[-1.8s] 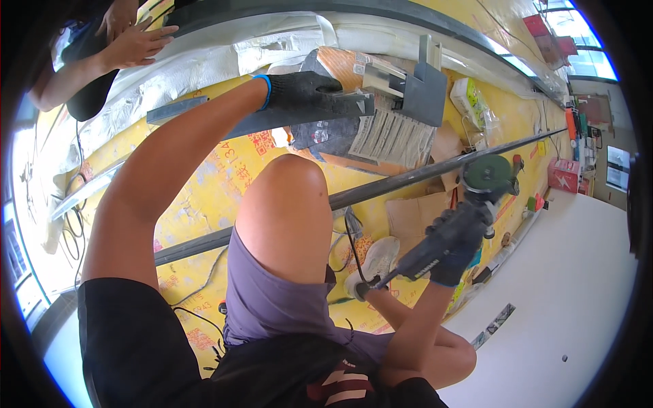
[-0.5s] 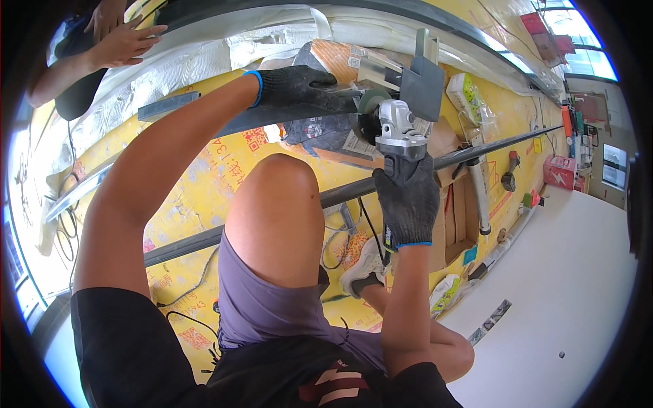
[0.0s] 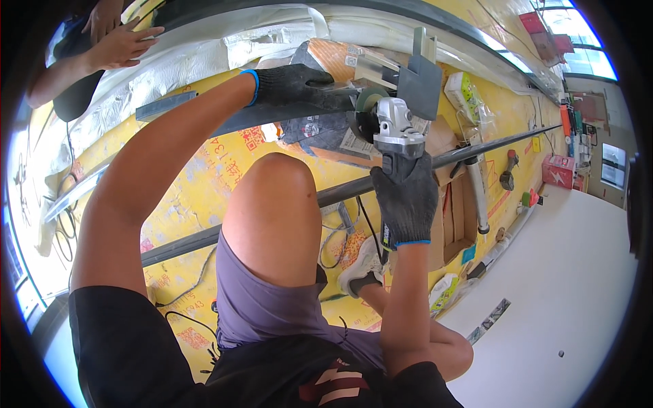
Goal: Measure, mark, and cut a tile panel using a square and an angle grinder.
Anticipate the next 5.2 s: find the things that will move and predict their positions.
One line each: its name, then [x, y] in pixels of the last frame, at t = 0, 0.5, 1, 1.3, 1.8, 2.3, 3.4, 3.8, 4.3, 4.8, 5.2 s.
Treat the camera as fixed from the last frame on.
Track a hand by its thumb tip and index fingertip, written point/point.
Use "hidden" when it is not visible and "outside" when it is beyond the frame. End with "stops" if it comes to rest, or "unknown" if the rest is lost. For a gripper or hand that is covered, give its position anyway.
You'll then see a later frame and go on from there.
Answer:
angle grinder: [398, 151] [444, 230] [432, 289] [405, 287] [405, 288] hidden hidden hidden hidden hidden hidden
long dark grey rectangular metal profile: [235, 120] [236, 121] [238, 123] [236, 126] [239, 145] [213, 147] [199, 150] [192, 157] [193, 156] [199, 160] [203, 161]
grey L-shaped corner connector with pale prongs: [419, 87] [419, 87] [419, 87] [419, 87] [419, 87] [417, 88] [434, 110] [444, 121] [445, 121] [443, 120] [436, 124]
left hand: [333, 101]/[331, 82] [331, 101]/[329, 80] [329, 108]/[327, 84] [325, 113]/[321, 83] [326, 129]/[322, 82] [321, 144]/[331, 93] [282, 144]/[286, 92] [285, 145]/[285, 89] [283, 150]/[283, 95] [282, 151]/[285, 98] [283, 154]/[288, 102]
right hand: [381, 169]/[413, 153] [439, 222]/[445, 217] [444, 278]/[440, 281] [420, 279]/[416, 281] [479, 246]/[476, 245] [414, 94]/[415, 97] [455, 107]/[445, 96] [465, 124]/[460, 104] [466, 126]/[458, 98] [455, 124]/[455, 92] [445, 130]/[442, 97]

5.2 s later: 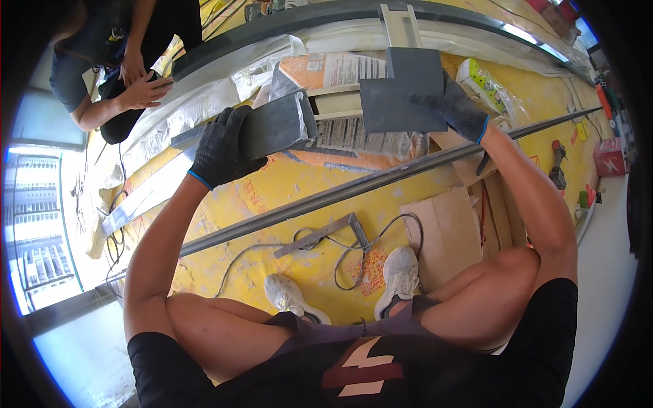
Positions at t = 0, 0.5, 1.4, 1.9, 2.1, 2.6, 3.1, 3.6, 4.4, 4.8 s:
long dark grey rectangular metal profile: [187, 160] [184, 157] [189, 149] [180, 153] [181, 151] [184, 148] [188, 145] [186, 144] stops
grey L-shaped corner connector with pale prongs: [405, 97] [389, 80] [351, 70] [351, 69] [354, 68] [355, 67] [347, 70] stops
steel try square: [335, 226] [335, 226] [335, 226] [335, 226] [335, 226] [335, 226] [335, 226] [335, 226] [322, 186] [333, 110]
left hand: [260, 157]/[250, 110] [259, 148]/[250, 101] [276, 127]/[264, 86] [307, 114]/[303, 64] stops
right hand: [412, 98]/[414, 72] [391, 61]/[395, 52] [351, 50]/[355, 48] [349, 50]/[355, 49] [351, 51]/[354, 49] [354, 46]/[361, 39] [382, 56]/[388, 49] [357, 241]/[370, 228] [363, 171]/[367, 181] [362, 109]/[359, 117]

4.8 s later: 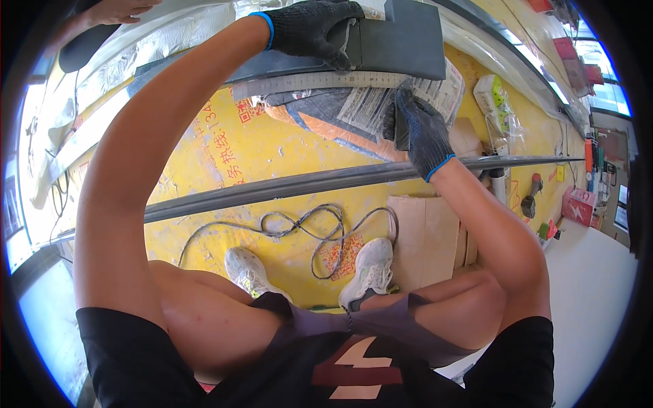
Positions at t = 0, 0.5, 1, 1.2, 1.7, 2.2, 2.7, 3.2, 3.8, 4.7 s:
long dark grey rectangular metal profile: [158, 69] [172, 62] [204, 49] [204, 47] [204, 46] [183, 61] [180, 67] [190, 61] [181, 68] [182, 61]
steel try square: [367, 80] [372, 83] [389, 86] [393, 86] [391, 87] [392, 87] [384, 88] [382, 89] [332, 83] [328, 83]
left hand: [344, 63]/[359, 15] [339, 61]/[359, 15] [335, 66]/[357, 18] [332, 64]/[354, 16] [342, 53]/[359, 14] [345, 52]/[356, 15] [349, 57]/[357, 20] [350, 54]/[358, 21] [352, 55]/[358, 19] [349, 50]/[356, 14]
right hand: [403, 91]/[392, 98] [415, 96]/[403, 98] [427, 101]/[420, 105] [432, 103]/[425, 109] [438, 103]/[427, 110] [442, 104]/[428, 115] [437, 104]/[427, 111] [438, 104]/[427, 109] [379, 95]/[370, 101] [364, 93]/[357, 105]

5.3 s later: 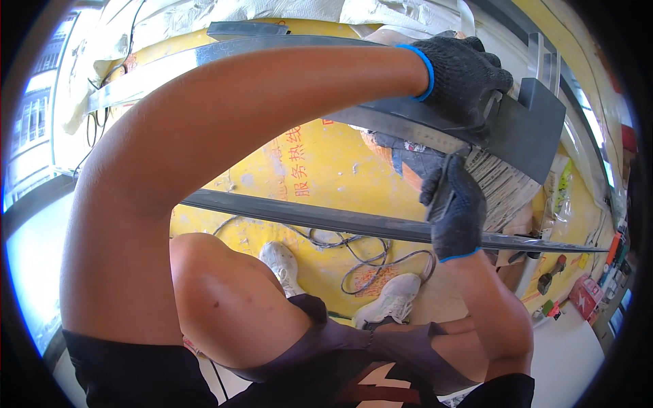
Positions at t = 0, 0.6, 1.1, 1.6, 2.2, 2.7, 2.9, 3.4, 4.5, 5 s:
long dark grey rectangular metal profile: [240, 47] [257, 44] [292, 40] [294, 41] [263, 45] [254, 47] [255, 48] [260, 47] [345, 48] [339, 49]
steel try square: [423, 135] [420, 134] [429, 136] [431, 137] [446, 144] [456, 147] [461, 149] [473, 155] [500, 169] [499, 169]
left hand: [482, 130]/[502, 84] [481, 129]/[503, 85] [481, 114]/[498, 82] [476, 106]/[495, 79] [482, 113]/[500, 81] [479, 119]/[500, 81] [479, 119]/[500, 82] [476, 120]/[495, 83] [465, 108]/[491, 79] [483, 106]/[494, 85]
right hand: [461, 157]/[443, 168] [457, 153]/[438, 167] [462, 162]/[448, 169] [467, 159]/[451, 171] [481, 168]/[465, 171] [485, 178]/[478, 174] [495, 179]/[484, 177] [500, 185]/[490, 181] [523, 192]/[513, 194] [523, 192]/[511, 197]

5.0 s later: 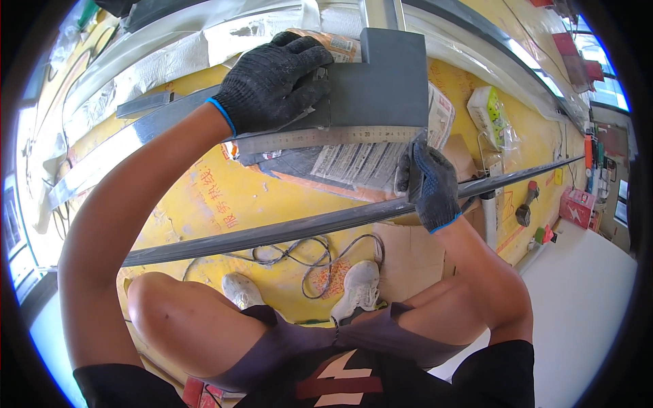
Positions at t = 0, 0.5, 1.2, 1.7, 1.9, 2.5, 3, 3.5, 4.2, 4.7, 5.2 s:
long dark grey rectangular metal profile: [173, 114] [163, 121] [159, 119] [156, 124] [156, 127] [164, 122] [164, 119] [159, 126] [157, 125] [162, 122] [171, 119]
steel try square: [372, 134] [359, 136] [340, 198] [340, 198] [340, 198] [340, 198] [340, 198] [340, 198] [355, 145] [363, 130] [367, 130]
left hand: [319, 87]/[325, 61] [325, 107]/[326, 57] [322, 127]/[328, 57] [316, 94]/[324, 61] [316, 89]/[319, 72] [323, 113]/[326, 54] [320, 123]/[329, 57] [321, 122]/[330, 56] [329, 87]/[332, 57] [322, 83]/[325, 58] [318, 79]/[325, 56]
right hand: [423, 142]/[412, 153] [402, 143]/[404, 143] [444, 73]/[425, 59] [447, 77]/[439, 62] [428, 124]/[441, 108] [424, 90]/[430, 75] [397, 60]/[409, 55] [398, 164]/[413, 162] [395, 151]/[391, 168] [409, 143]/[399, 147] [412, 143]/[403, 147]

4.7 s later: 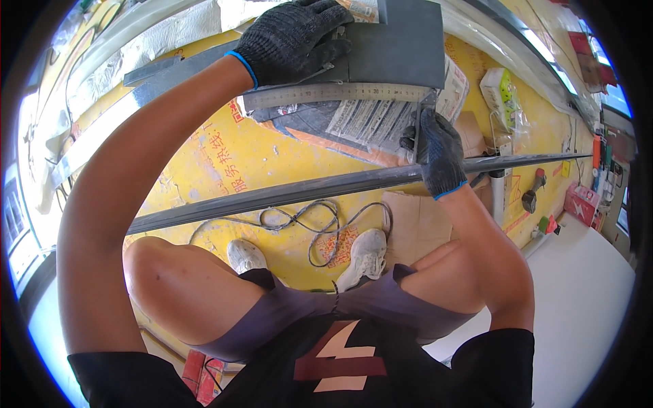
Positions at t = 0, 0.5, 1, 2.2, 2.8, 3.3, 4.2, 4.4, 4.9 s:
left hand: [341, 42]/[345, 20] [337, 40]/[344, 19] [344, 42]/[347, 20] [334, 42]/[344, 23] [333, 85]/[349, 17] stops
right hand: [424, 110]/[414, 113] [426, 110]/[417, 114] [438, 108]/[422, 113] [430, 111]/[420, 116] [428, 103]/[438, 102] [410, 25]/[415, 12] [391, 9]/[405, 11] [401, 14]/[416, 16] outside

